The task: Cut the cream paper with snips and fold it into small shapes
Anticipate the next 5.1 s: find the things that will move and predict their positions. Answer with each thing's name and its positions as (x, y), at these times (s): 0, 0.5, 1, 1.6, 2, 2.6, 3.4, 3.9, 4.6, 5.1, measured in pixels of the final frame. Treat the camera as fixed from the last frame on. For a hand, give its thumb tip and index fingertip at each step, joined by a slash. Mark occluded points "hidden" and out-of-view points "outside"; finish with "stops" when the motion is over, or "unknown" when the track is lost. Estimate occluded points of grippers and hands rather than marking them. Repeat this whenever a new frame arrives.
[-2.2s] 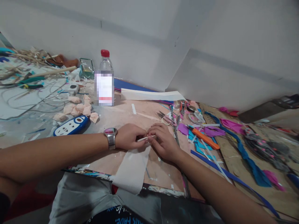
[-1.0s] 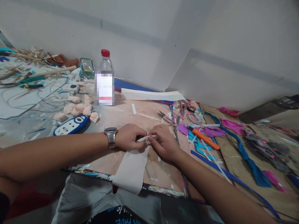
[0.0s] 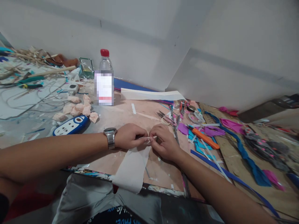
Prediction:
cream paper strip: (132, 166) (133, 165) (133, 165) (133, 165) (133, 164) (131, 165) (127, 159) (123, 162) (124, 165) (124, 165)
left hand: (149, 140)/(143, 143) (149, 141)/(141, 143) (149, 139)/(140, 144) (149, 139)/(144, 144) (150, 139)/(141, 144) (149, 141)/(142, 145) (139, 142)/(145, 143) (147, 141)/(140, 143) (149, 144)/(143, 148) (147, 145)/(142, 148)
right hand: (150, 138)/(151, 139) (151, 135)/(150, 137) (151, 135)/(151, 137) (151, 135)/(151, 138) (152, 135)/(153, 137) (149, 137)/(150, 138) (155, 129)/(155, 133) (151, 134)/(152, 138) (147, 139)/(149, 141) (146, 140)/(148, 142)

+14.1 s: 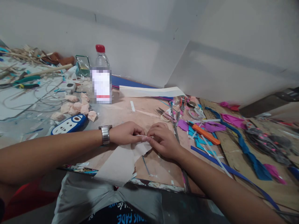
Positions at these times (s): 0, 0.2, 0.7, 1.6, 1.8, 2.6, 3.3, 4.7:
cream paper strip: (120, 161) (120, 161) (121, 160) (121, 161) (121, 161) (122, 163) (122, 163) (125, 166)
left hand: (149, 140)/(140, 143) (148, 140)/(142, 143) (148, 137)/(140, 141) (143, 143)/(139, 142) (143, 144)/(138, 142) (146, 142)/(140, 143) (147, 141)/(142, 144) (146, 145)/(141, 145)

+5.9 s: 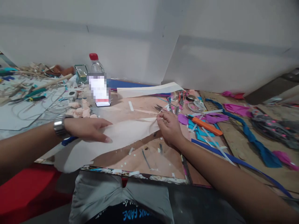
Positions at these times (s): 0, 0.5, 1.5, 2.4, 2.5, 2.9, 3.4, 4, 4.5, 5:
cream paper strip: (111, 137) (97, 118) (105, 130) (111, 131) (110, 130) (106, 129) (105, 127) stops
right hand: (158, 118)/(157, 121) (151, 124)/(151, 126) (152, 127)/(152, 129) (148, 129)/(149, 130) (146, 129)/(148, 131) (142, 126)/(142, 129) (139, 123)/(139, 125) (140, 121)/(140, 121) stops

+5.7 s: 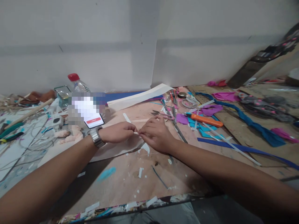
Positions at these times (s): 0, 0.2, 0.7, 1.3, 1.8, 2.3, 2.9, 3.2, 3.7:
cream paper strip: (102, 152) (102, 152) (102, 154) (77, 142) (78, 142) stops
left hand: (134, 133)/(135, 138) (139, 132)/(135, 138) (138, 133)/(135, 137) (140, 131)/(137, 134) (139, 131)/(137, 134) (141, 131)/(138, 135) stops
right hand: (140, 134)/(139, 135) (140, 134)/(139, 134) (141, 133)/(140, 132) (142, 131)/(142, 131) stops

